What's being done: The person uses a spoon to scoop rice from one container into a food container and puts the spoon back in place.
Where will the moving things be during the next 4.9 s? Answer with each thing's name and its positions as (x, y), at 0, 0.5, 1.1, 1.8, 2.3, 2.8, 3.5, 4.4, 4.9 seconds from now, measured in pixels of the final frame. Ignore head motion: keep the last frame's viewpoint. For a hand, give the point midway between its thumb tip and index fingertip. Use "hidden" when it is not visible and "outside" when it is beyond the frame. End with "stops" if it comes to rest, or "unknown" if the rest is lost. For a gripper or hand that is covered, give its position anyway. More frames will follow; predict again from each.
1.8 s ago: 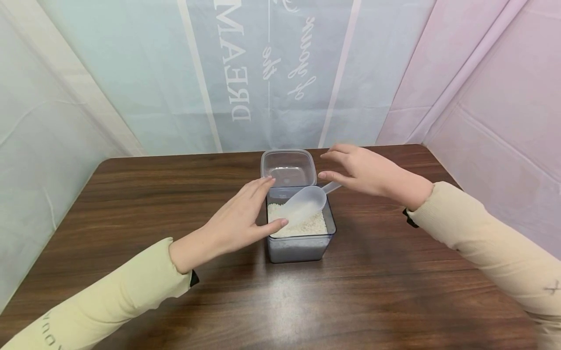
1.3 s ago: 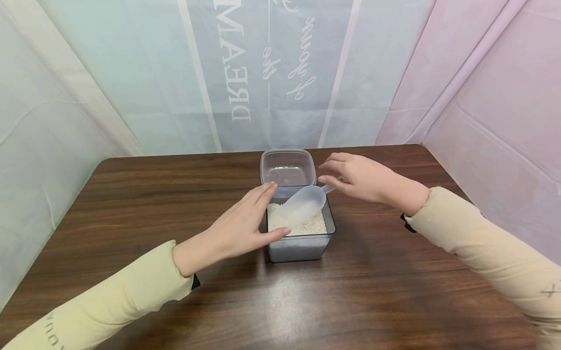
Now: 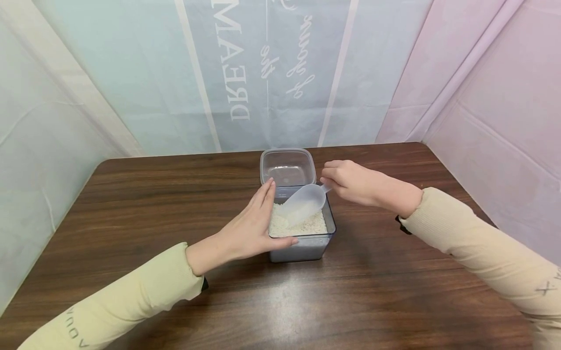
translucent plastic scoop: (309, 198) (311, 194) (319, 187) (321, 188) (322, 187) (319, 191) (312, 197) (312, 201) (311, 204)
right hand: (330, 185) (336, 180) (345, 170) (339, 173) (341, 177) (349, 175) (335, 184) (328, 190) (330, 195)

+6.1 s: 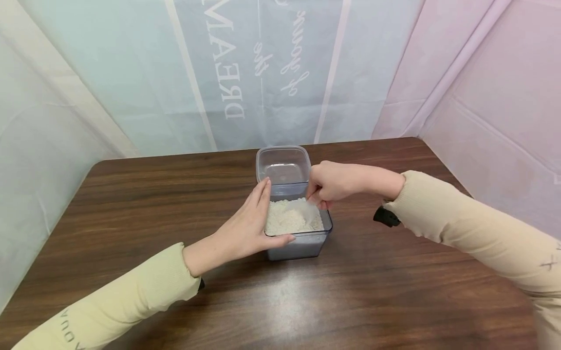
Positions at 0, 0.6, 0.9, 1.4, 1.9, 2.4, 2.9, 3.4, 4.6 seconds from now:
right hand: (318, 204) (314, 204) (314, 206) (310, 210) (311, 206) (316, 202) (319, 200) (325, 200) (339, 194)

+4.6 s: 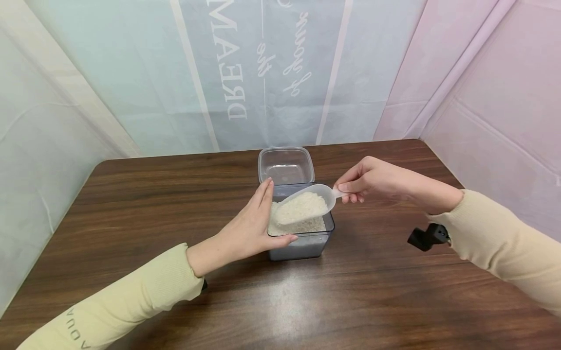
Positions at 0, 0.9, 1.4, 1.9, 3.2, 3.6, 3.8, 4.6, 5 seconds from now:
translucent plastic scoop: (309, 202) (316, 193) (316, 181) (312, 170) (302, 159) (300, 159) (298, 160) stops
right hand: (342, 193) (351, 184) (352, 176) (347, 168) (333, 159) (329, 158) (326, 158) (318, 161) (316, 159)

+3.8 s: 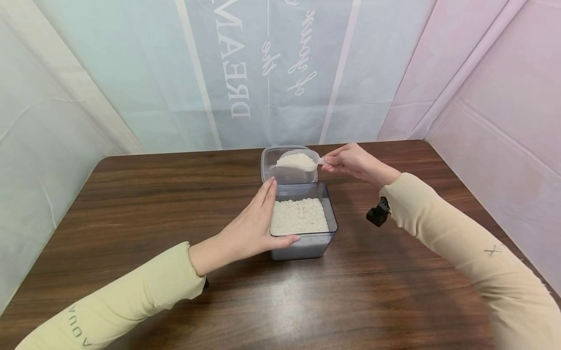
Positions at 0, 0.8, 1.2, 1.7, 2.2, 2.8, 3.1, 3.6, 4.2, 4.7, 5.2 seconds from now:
translucent plastic scoop: (302, 160) (298, 163) (298, 162) (298, 161) (297, 157) (301, 154) (304, 150) (309, 146) (317, 141) (323, 142) (329, 143)
right hand: (330, 159) (321, 162) (320, 159) (318, 158) (317, 156) (322, 148) (327, 146) (334, 143) (346, 139) (354, 139) (362, 140)

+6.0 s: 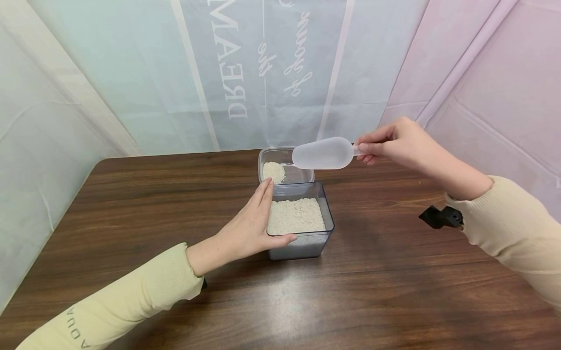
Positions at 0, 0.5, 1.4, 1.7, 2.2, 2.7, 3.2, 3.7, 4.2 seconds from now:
translucent plastic scoop: (328, 154) (324, 166) (319, 184) (316, 188) (312, 192) (310, 193) (305, 197) (303, 202) (302, 209)
right hand: (362, 147) (357, 157) (347, 173) (345, 176) (339, 179) (337, 181) (332, 184) (327, 190) (322, 201)

